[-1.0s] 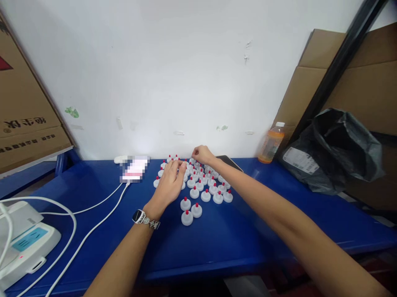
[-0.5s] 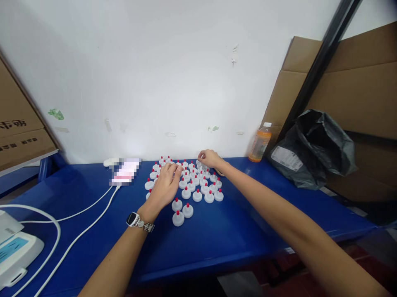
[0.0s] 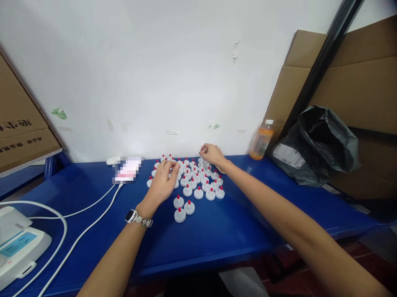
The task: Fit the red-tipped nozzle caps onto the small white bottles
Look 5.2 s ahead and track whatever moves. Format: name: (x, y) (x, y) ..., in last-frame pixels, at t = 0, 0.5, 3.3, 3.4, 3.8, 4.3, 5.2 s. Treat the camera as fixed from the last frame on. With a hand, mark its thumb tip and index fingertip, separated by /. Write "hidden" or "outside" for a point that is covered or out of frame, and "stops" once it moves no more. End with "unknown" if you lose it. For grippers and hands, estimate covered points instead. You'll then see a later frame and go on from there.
white nozzle cap: (202, 160) (176, 163) (179, 168) (179, 168) (177, 168) (179, 186) hidden
left hand: (179, 166)/(180, 169) (172, 162)/(174, 160) (175, 162)/(182, 167) (174, 162)/(182, 166) (170, 161)/(178, 168) (174, 165)/(177, 175) (171, 165)/(173, 162)
right hand: (201, 154)/(200, 153) (182, 158)/(183, 159) (182, 164)/(183, 176) (183, 162)/(180, 174) (181, 166)/(184, 175) (177, 186)/(178, 185) (180, 161)/(181, 162)

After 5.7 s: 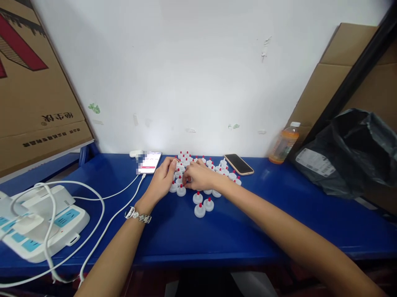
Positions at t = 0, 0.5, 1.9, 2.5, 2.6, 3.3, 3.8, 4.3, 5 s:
white nozzle cap: (177, 166) (186, 166) (193, 168) (217, 156) (218, 161) hidden hidden hidden hidden
white nozzle cap: hidden hidden hidden hidden hidden (219, 164) (191, 164) (177, 165) (188, 165)
left hand: (176, 161)/(179, 163) (182, 163)/(185, 164) (189, 167)/(194, 167) (210, 155)/(210, 161) (209, 159)/(208, 164) (203, 161)/(202, 166) (189, 161)/(191, 161) (177, 159)/(182, 164) (187, 163)/(191, 170)
right hand: (188, 185)/(187, 187) (199, 164)/(199, 163) (196, 168)/(198, 179) (221, 156)/(221, 156) (219, 160)/(219, 159) (218, 162)/(219, 162) (195, 159)/(197, 162) (188, 183)/(189, 184) (196, 164)/(198, 166)

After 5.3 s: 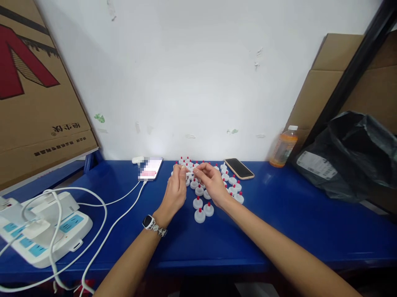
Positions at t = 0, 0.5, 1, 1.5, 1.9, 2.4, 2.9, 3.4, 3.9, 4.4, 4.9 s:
white nozzle cap: (187, 172) (188, 174) (187, 174) (190, 193) hidden hidden hidden hidden hidden hidden hidden
white nozzle cap: hidden hidden hidden hidden hidden (219, 165) (180, 169) (179, 172) (185, 169) (191, 174) (193, 174)
left hand: (185, 169)/(189, 174) (183, 169)/(189, 174) (181, 168)/(190, 171) (179, 167)/(185, 175) (199, 167)/(199, 176) (208, 163)/(206, 167) (178, 166)/(182, 166) (177, 169)/(181, 170) (181, 168)/(184, 167) (192, 176)/(193, 174) (194, 177)/(195, 174)
right hand: (194, 169)/(197, 172) (193, 172)/(197, 182) (191, 168)/(191, 181) (190, 190)/(191, 191) (218, 168)/(217, 171) (222, 162)/(222, 163) (191, 174)/(192, 177) (187, 186)/(188, 186) (197, 167)/(199, 168) (220, 190)/(221, 192) (221, 194)/(221, 196)

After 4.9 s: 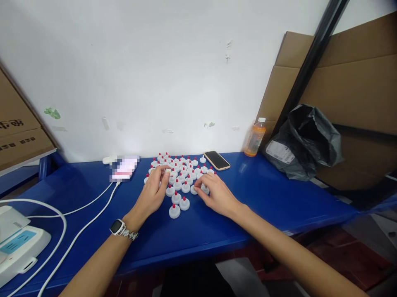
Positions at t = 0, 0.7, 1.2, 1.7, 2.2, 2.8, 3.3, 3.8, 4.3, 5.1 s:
pile of white red-tipped nozzle caps: (181, 177) (181, 177) (181, 177) (181, 177) (181, 177) (175, 168) (175, 167) (173, 166) (173, 165) (176, 172)
white nozzle cap: (168, 171) (164, 168) (167, 174) (179, 162) hidden hidden hidden hidden hidden hidden
left hand: (169, 173)/(171, 170) (164, 171)/(166, 169) (169, 176)/(169, 171) (153, 173)/(154, 169) (158, 188)/(155, 171) (172, 184)/(170, 169) (183, 191)/(183, 171) (179, 187)/(179, 175) (188, 185)/(188, 174) (169, 168)/(167, 161)
right hand: (196, 187)/(196, 189) (170, 166)/(175, 170) (171, 167)/(180, 172) (182, 157)/(186, 159) (166, 175)/(167, 172) (178, 173)/(176, 166) (195, 181)/(193, 170) (188, 168)/(186, 162) (190, 173)/(186, 169) (177, 164)/(178, 166)

